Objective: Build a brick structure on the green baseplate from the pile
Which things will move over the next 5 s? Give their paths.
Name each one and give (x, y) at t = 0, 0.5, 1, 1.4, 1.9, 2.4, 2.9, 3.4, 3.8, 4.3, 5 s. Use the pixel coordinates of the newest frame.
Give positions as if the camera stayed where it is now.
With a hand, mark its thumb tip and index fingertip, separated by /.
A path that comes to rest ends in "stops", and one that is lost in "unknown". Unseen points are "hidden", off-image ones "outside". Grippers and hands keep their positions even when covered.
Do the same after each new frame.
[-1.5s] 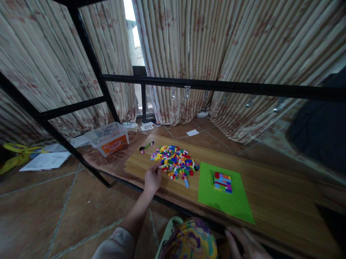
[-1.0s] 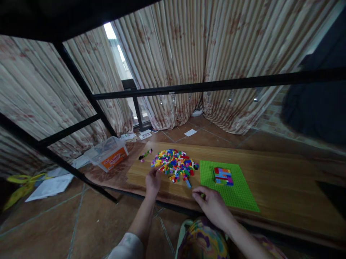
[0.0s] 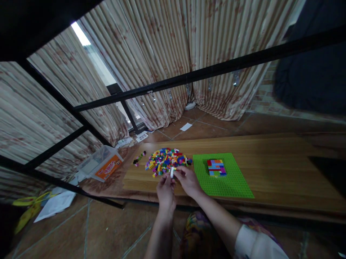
long white brick: (172, 172) (174, 176) (176, 182) (177, 180) (178, 176) (177, 179) stops
left hand: (170, 174)/(170, 174) (177, 177)/(176, 179) (177, 177)/(177, 178) (179, 179)/(177, 179) (181, 178)/(181, 180) (176, 178)/(177, 180) (178, 179)/(175, 177) (178, 180)/(175, 180) (177, 183)/(175, 183) (159, 170)/(158, 169) (157, 171)/(158, 171)
right hand: (174, 172)/(172, 172) (177, 173)/(176, 182) (184, 171)/(179, 173) (184, 174)/(180, 172) (181, 173)/(178, 175) (189, 174)/(185, 172) (186, 182)/(185, 182) stops

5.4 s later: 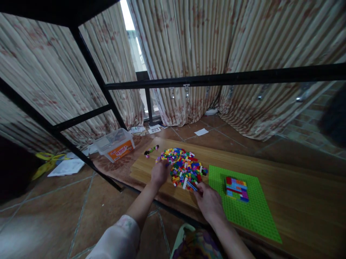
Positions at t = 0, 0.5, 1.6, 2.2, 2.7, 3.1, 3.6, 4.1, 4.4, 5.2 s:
small red brick piece: hidden hidden hidden (194, 168) (194, 164) (184, 160) (184, 159) (182, 160) (182, 160) hidden
left hand: (169, 165)/(170, 164) (177, 167)/(179, 166) (183, 163)/(181, 160) (198, 172)/(195, 166) (203, 171)/(199, 171) (189, 162)/(186, 165) (185, 161)/(184, 162) (182, 159)/(179, 159) (183, 162)/(180, 160) (185, 156)/(184, 161)
right hand: (196, 191)/(195, 189) (196, 191)/(194, 190) (200, 188)/(197, 187) (197, 172)/(194, 166) (196, 165)/(193, 163) (186, 158)/(181, 161) (185, 155)/(183, 160) (185, 160)/(184, 161) (185, 157)/(183, 160) (186, 155)/(185, 164)

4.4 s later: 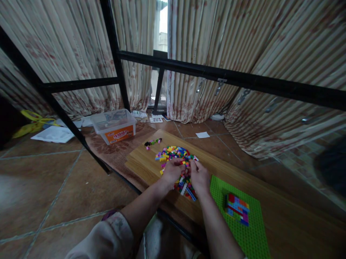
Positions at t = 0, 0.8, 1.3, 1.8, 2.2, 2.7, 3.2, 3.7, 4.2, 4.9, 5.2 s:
left hand: (189, 166)/(186, 163) (193, 160)/(191, 166) (190, 160)/(189, 165) (188, 162)/(188, 165) (188, 166)/(189, 164) (191, 162)/(190, 166) (192, 161)/(190, 167) (193, 163)/(192, 166) (184, 165)/(187, 163) (182, 166)/(185, 163) (179, 153)/(187, 145)
right hand: (192, 161)/(187, 163) (195, 160)/(190, 168) (194, 159)/(191, 168) (193, 162)/(189, 165) (191, 163)/(187, 162) (190, 161)/(185, 162) (193, 161)/(187, 163) (197, 163)/(191, 165) (197, 161)/(193, 162) (201, 163)/(196, 162) (203, 162)/(199, 161)

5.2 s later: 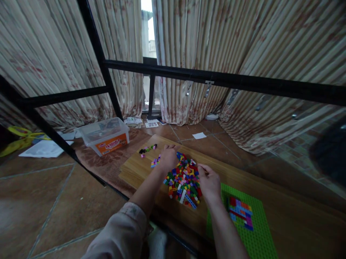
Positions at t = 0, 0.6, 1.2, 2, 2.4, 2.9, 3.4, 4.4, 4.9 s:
blue and pink brick cluster: hidden hidden (183, 167) (188, 171) (182, 170) (188, 169) hidden hidden (187, 176)
left hand: (176, 159)/(182, 149) (178, 162)/(183, 154) (179, 159)/(187, 163) (188, 160)/(189, 168) (178, 158)/(184, 171) (187, 164)/(189, 171) (190, 167)/(194, 173) (190, 164)/(193, 175) (183, 160)/(190, 169)
right hand: (200, 166)/(196, 165) (200, 164)/(196, 163) (189, 164)/(184, 162) (191, 166)/(185, 166) (191, 168)/(189, 167) (194, 164)/(188, 165) (194, 166)/(187, 172) (195, 167)/(187, 171) (194, 166)/(188, 164)

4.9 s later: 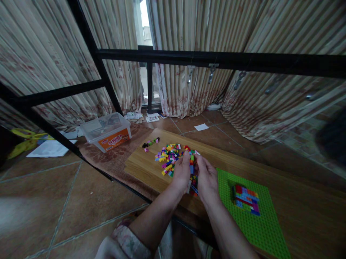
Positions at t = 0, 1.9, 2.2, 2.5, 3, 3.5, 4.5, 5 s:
blue and pink brick cluster: (192, 167) (194, 159) (192, 158) (190, 159) hidden hidden hidden hidden
small lime green brick: hidden hidden hidden hidden (191, 152) (194, 153) (196, 156) (204, 157)
left hand: (188, 151)/(195, 160) (185, 149)/(191, 153) unknown
right hand: (199, 157)/(192, 156) (198, 151)/(194, 151) (196, 150)/(194, 149) (196, 150)/(192, 148) (193, 153)/(192, 148) (195, 155)/(195, 149) (200, 153)/(195, 161) (207, 151)/(200, 154)

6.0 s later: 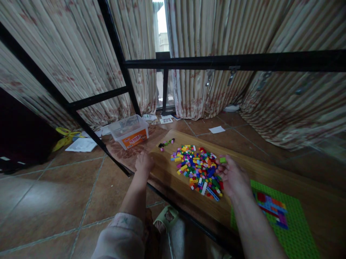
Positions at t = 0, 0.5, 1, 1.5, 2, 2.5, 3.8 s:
small yellow brick: hidden hidden hidden hidden (224, 169) (299, 221) (264, 199)
left hand: (152, 159)/(146, 155) (173, 162)/(174, 160) (180, 164)/(180, 163) (183, 161)/(185, 162) (222, 168)/(222, 170) (267, 195)/(270, 200) (254, 196)/(258, 196)
right hand: (224, 154)/(220, 157) (226, 155)/(222, 156) (212, 162)/(212, 158) (208, 168)/(207, 162) (224, 173)/(218, 164) (305, 225)/(304, 222) (277, 203)/(268, 202)

